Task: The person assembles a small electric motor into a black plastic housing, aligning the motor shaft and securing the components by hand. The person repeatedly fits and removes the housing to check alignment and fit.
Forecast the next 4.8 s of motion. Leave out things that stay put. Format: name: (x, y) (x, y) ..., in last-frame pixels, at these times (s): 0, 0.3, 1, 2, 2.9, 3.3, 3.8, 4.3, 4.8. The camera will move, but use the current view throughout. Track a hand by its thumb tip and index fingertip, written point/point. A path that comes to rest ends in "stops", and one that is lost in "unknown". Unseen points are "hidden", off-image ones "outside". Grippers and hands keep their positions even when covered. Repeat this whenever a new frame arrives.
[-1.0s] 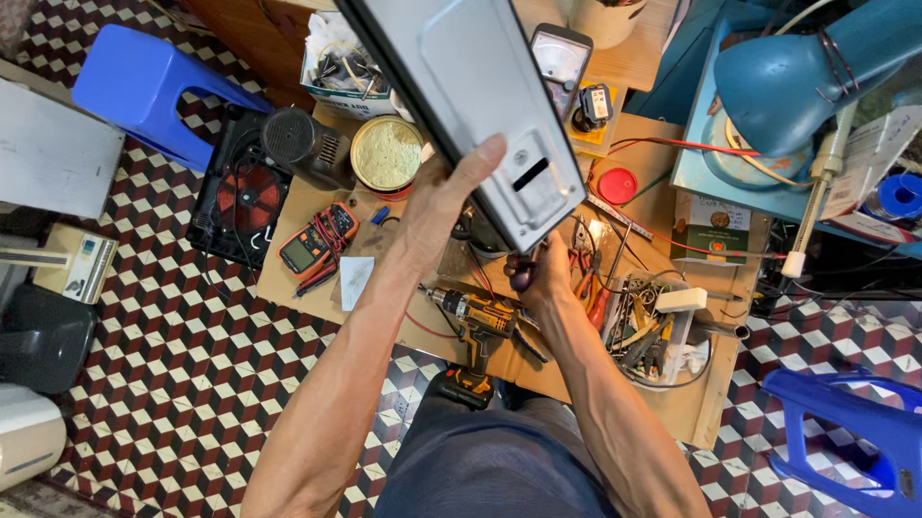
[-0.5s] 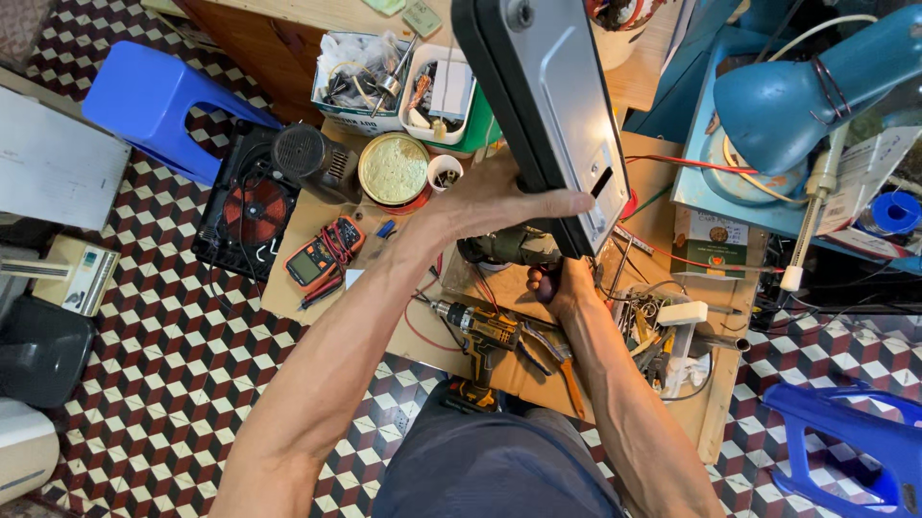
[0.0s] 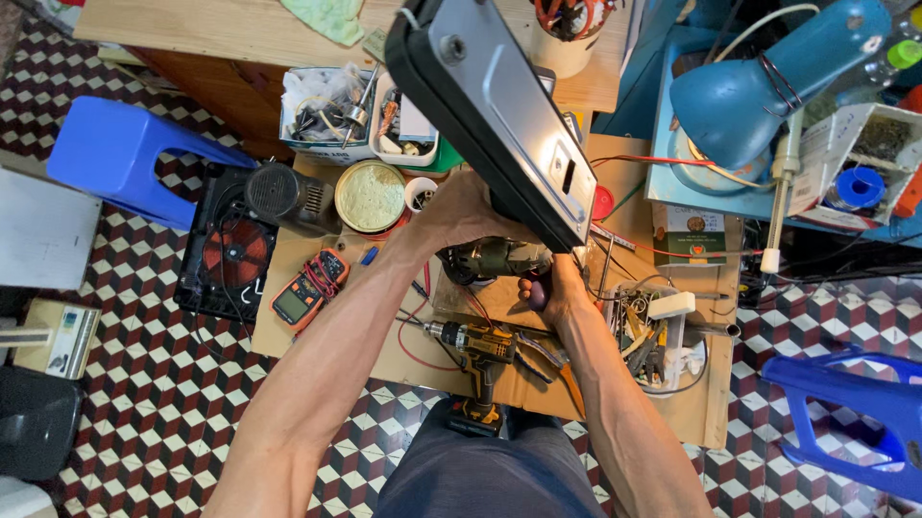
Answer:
black plastic fan stand with attached motor: (497, 151) (489, 134) (492, 124) (480, 125) (466, 150) (403, 288) (434, 341) (450, 357) (437, 353)
purple-handled screwdriver: (537, 291) (564, 315) (569, 350) (586, 330) hidden hidden hidden hidden hidden
left hand: (538, 244)/(538, 196) (540, 215)/(521, 159) (540, 180)/(522, 135) (533, 191)/(520, 148) (511, 209)/(524, 175) (421, 251)/(434, 221) (450, 332)/(464, 272) (305, 424)/(301, 319) (304, 330)/(333, 312)
right hand: (550, 233)/(531, 256) (578, 288)/(549, 302) (561, 359)/(571, 335) (573, 334)/(570, 336) (579, 267)/(555, 274) (593, 253)/(553, 255) (589, 282)/(552, 269) (622, 314)/(596, 289) (603, 326)/(582, 303)

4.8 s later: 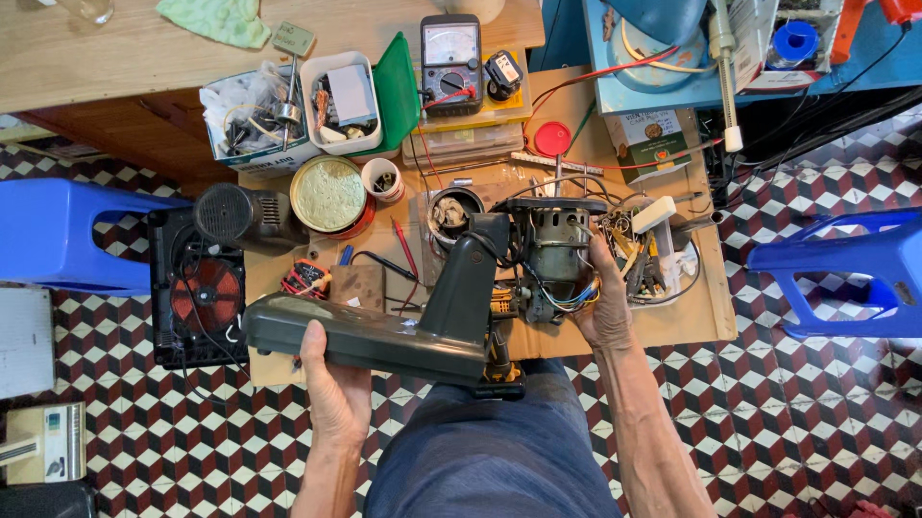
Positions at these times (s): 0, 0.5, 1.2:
black plastic fan stand with attached motor: (449, 314) (447, 317) (481, 262)
left hand: (312, 328)/(333, 306) (339, 333)/(334, 317) (412, 260)/(350, 269)
right hand: (598, 241)/(572, 228) (571, 243)/(556, 229) (566, 195)/(539, 210)

